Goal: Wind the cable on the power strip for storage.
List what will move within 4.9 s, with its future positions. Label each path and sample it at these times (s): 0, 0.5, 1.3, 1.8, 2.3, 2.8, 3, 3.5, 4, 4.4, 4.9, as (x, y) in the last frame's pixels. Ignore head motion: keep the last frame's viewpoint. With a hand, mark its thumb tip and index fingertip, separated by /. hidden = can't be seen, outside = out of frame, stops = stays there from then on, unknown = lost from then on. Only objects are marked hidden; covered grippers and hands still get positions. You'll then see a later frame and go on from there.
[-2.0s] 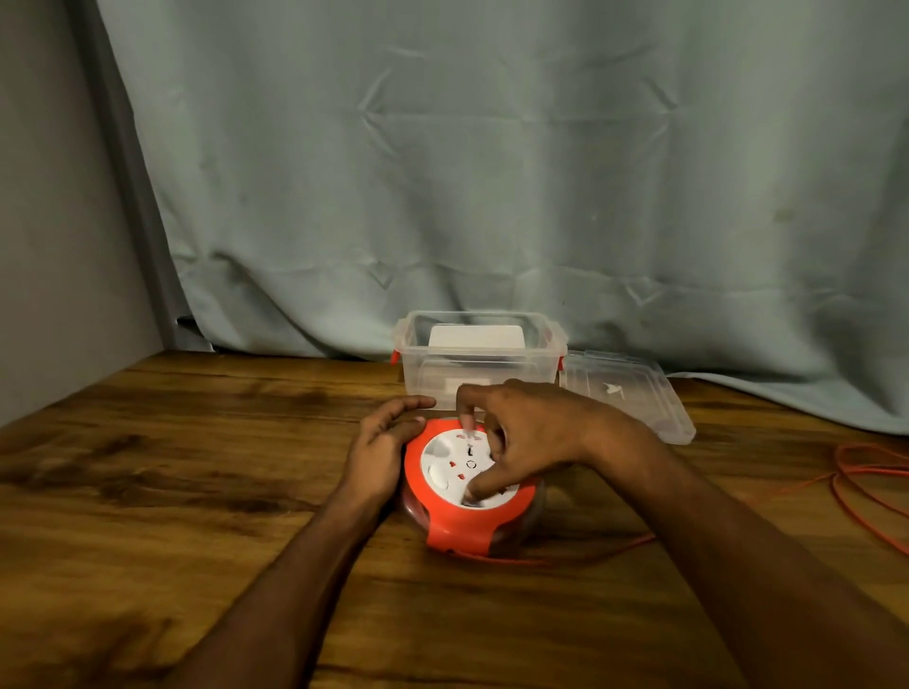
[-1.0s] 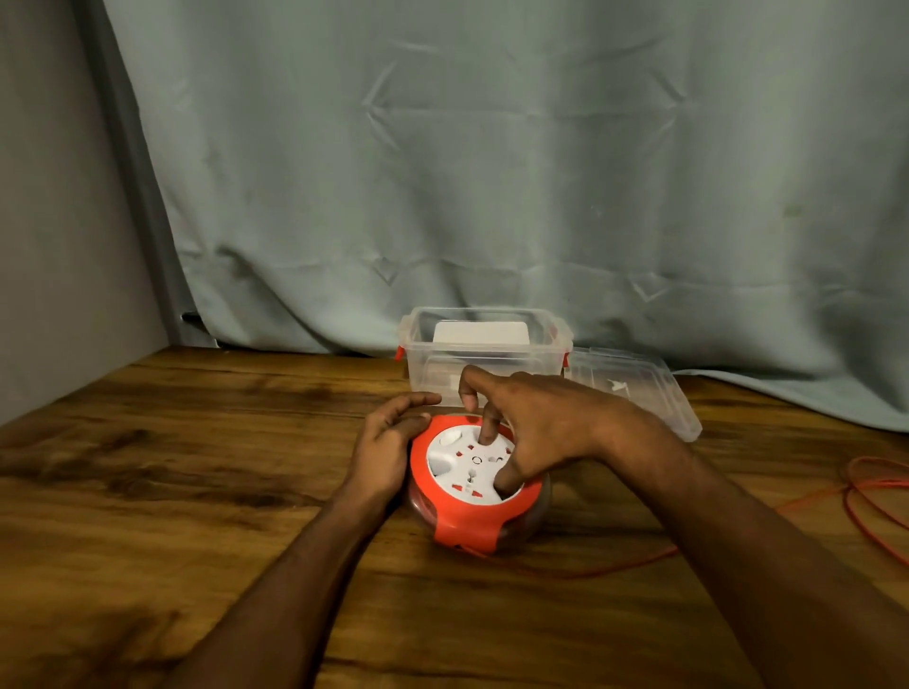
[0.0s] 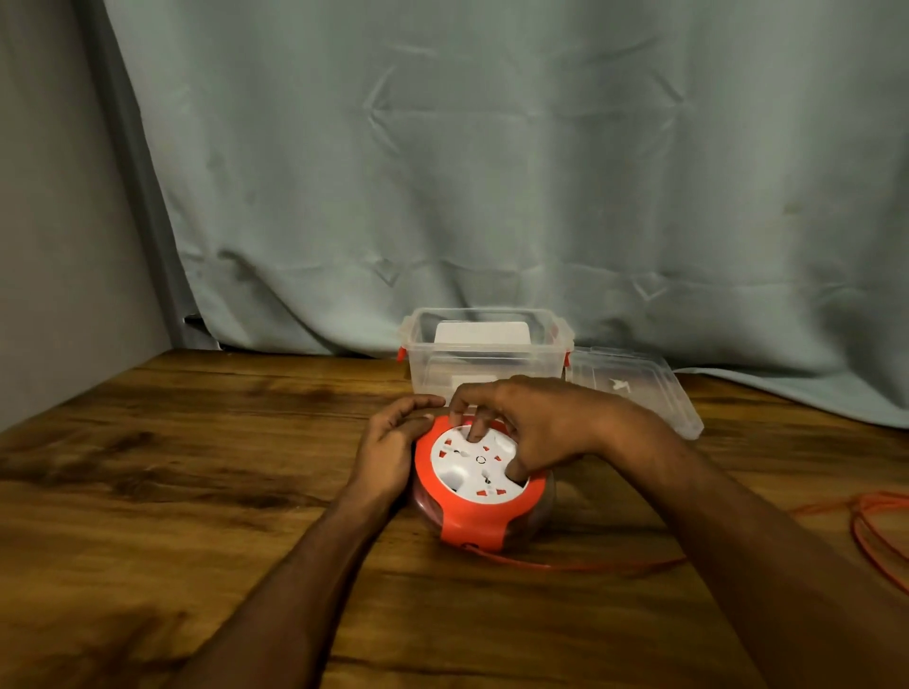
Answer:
right hand: (514, 479)/(452, 423) (459, 486)/(479, 442) (505, 471)/(445, 393) (489, 487)/(461, 396) (455, 468)/(481, 442) (509, 478)/(468, 399) (496, 489)/(470, 391) (450, 474)/(471, 438) (505, 465)/(445, 402) (493, 486)/(451, 397) (442, 471)/(471, 450)

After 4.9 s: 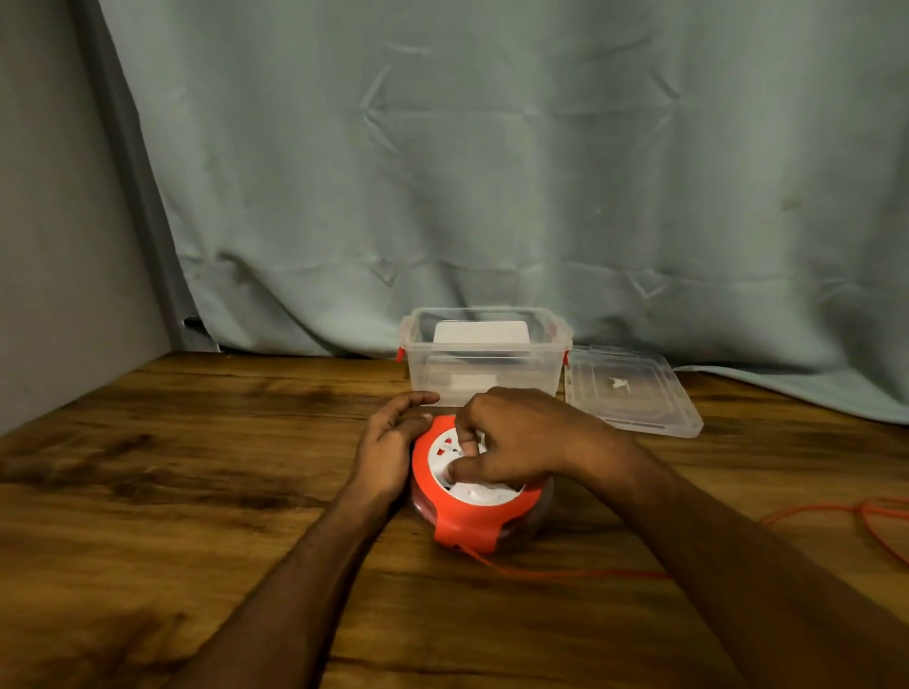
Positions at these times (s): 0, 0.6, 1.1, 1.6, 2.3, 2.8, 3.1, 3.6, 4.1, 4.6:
right hand: (441, 471)/(470, 450) (499, 468)/(442, 395) (489, 483)/(468, 407) (448, 467)/(472, 449) (503, 476)/(437, 381) (448, 474)/(459, 444) (486, 453)/(448, 408) (509, 476)/(438, 403) (469, 494)/(463, 425) (497, 459)/(454, 418)

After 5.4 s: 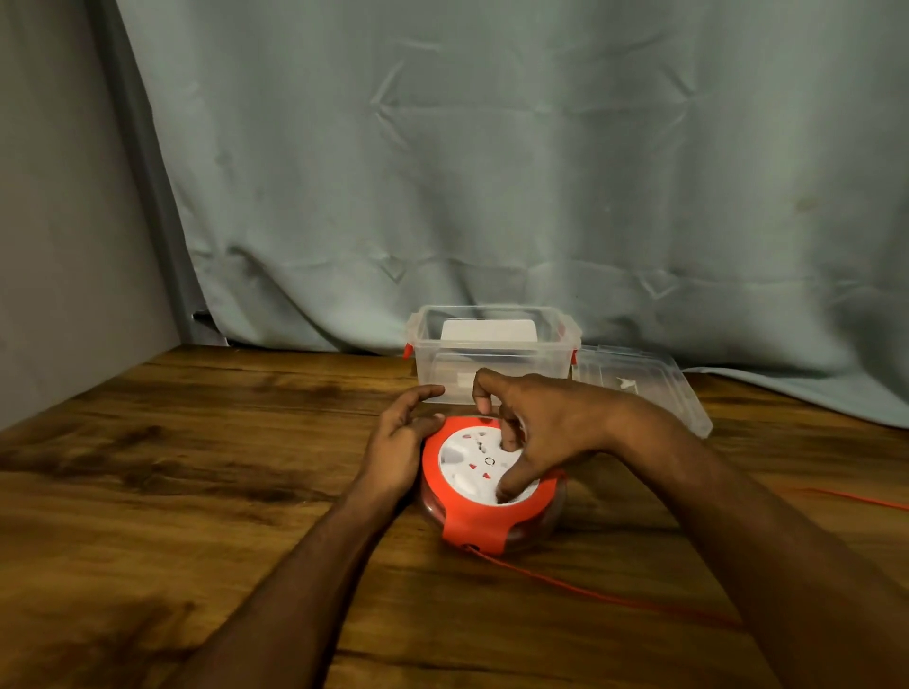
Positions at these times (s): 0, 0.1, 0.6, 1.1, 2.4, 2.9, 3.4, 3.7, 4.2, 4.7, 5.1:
round orange and white power strip reel with cable: (490, 477) (490, 477) (490, 476) (490, 478) (489, 479) (487, 479) (488, 476) (492, 487) stops
left hand: (440, 421)/(447, 391) (439, 423)/(446, 393) (436, 424)/(445, 396) (438, 423)/(448, 396) (437, 422)/(447, 393) (437, 423)/(448, 397) (438, 422)/(448, 398) (449, 428)/(459, 398) (452, 430)/(463, 405) (449, 433)/(466, 418) (446, 430)/(467, 423)
right hand: (496, 491)/(479, 416) (478, 489)/(482, 428) (484, 462)/(468, 428) (518, 489)/(480, 414) (515, 481)/(492, 410) (483, 493)/(496, 435) (452, 464)/(482, 457) (514, 483)/(485, 441) (505, 513)/(521, 461) (464, 479)/(511, 482) (524, 494)/(477, 423)

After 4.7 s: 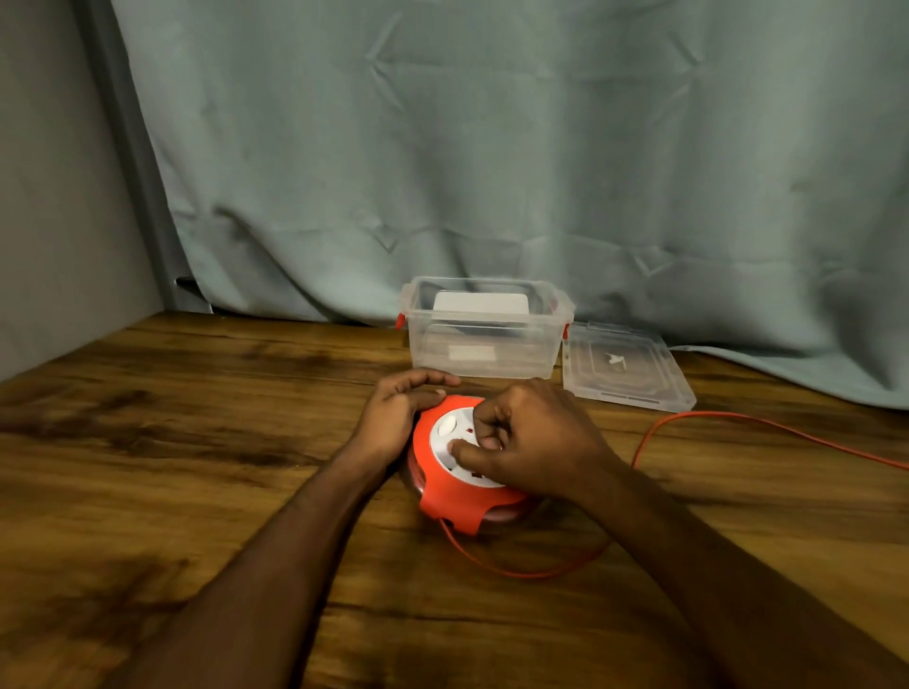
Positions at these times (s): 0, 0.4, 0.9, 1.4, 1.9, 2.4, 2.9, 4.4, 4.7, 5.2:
right hand: (456, 444)/(501, 448) (514, 459)/(469, 391) (499, 474)/(482, 388) (485, 479)/(502, 406) (460, 472)/(496, 430) (433, 430)/(479, 403) (501, 456)/(482, 385) (513, 456)/(484, 395) (513, 469)/(475, 350) (462, 464)/(525, 446)

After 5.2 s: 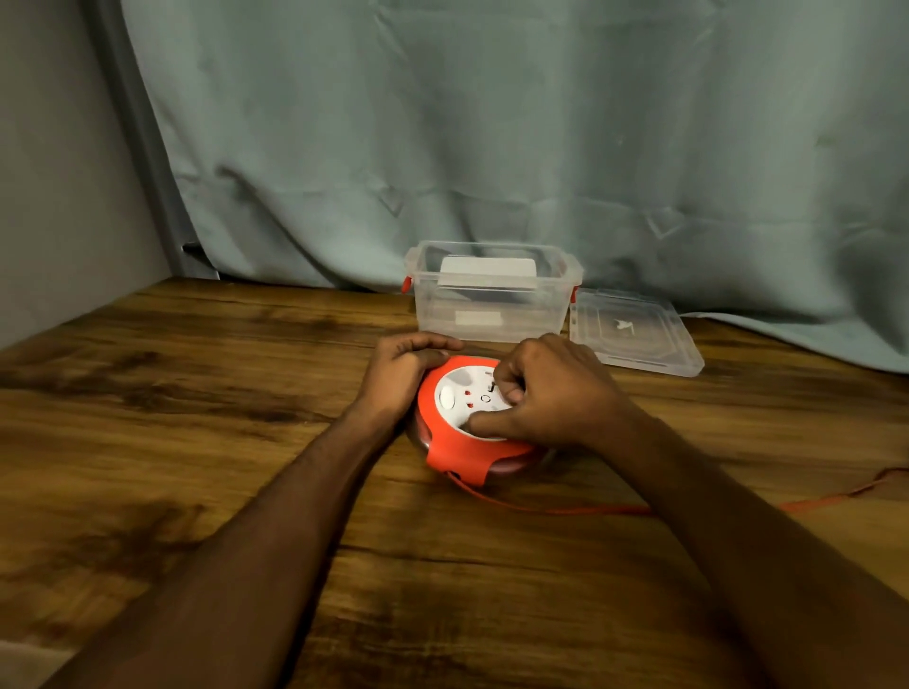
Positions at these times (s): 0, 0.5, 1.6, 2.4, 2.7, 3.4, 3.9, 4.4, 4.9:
round orange and white power strip reel with cable: (483, 415) (488, 413) (486, 415) (489, 417) (488, 418) (493, 424) (490, 443) (489, 446) (489, 429)
left hand: (444, 362)/(460, 348) (443, 361)/(457, 349) (444, 361)/(458, 352) (444, 359)/(457, 354) (445, 361)/(456, 354) (449, 366)/(465, 355) (470, 373)/(486, 361) (470, 379)/(491, 360) (461, 372)/(470, 355)
right hand: (469, 421)/(531, 405) (496, 404)/(497, 388) (465, 417)/(534, 402) (516, 425)/(490, 339) (496, 435)/(507, 347) (529, 414)/(483, 358) (527, 430)/(461, 342) (522, 443)/(451, 343) (508, 444)/(482, 351)

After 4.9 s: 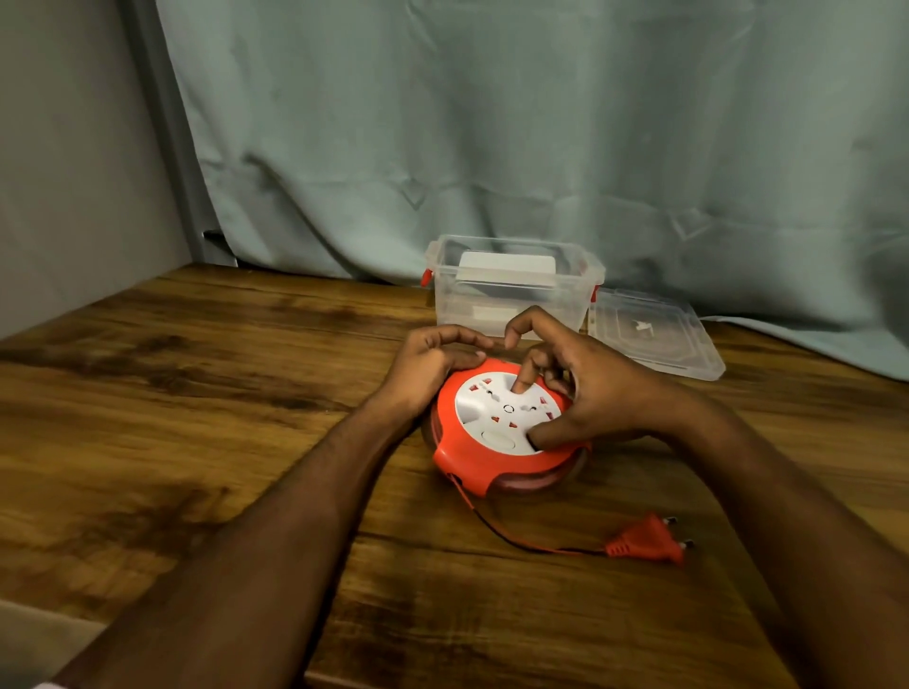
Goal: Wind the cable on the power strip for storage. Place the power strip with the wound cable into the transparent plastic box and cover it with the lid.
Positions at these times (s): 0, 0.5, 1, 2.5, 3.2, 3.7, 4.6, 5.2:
round orange and white power strip reel with cable: (507, 423) (509, 417) (505, 408) (503, 413) (498, 404) (502, 469) (505, 484) (505, 484)
transparent plastic box with red latches: (511, 286) (511, 286) (511, 286) (511, 286) (511, 286) (511, 286) (510, 283) (503, 339)
left hand: (480, 365)/(489, 349) (475, 360)/(484, 350) (466, 354)/(476, 343) (467, 362)/(476, 354) (463, 353)/(464, 350) (464, 405)/(471, 408) (444, 260)/(433, 250) (413, 334)/(403, 298)
right hand: (528, 439)/(504, 345) (501, 433)/(527, 379) (492, 402)/(507, 359) (484, 427)/(514, 365) (513, 363)/(523, 353) (522, 418)/(538, 404) (562, 283)/(582, 280) (575, 372)/(606, 353)

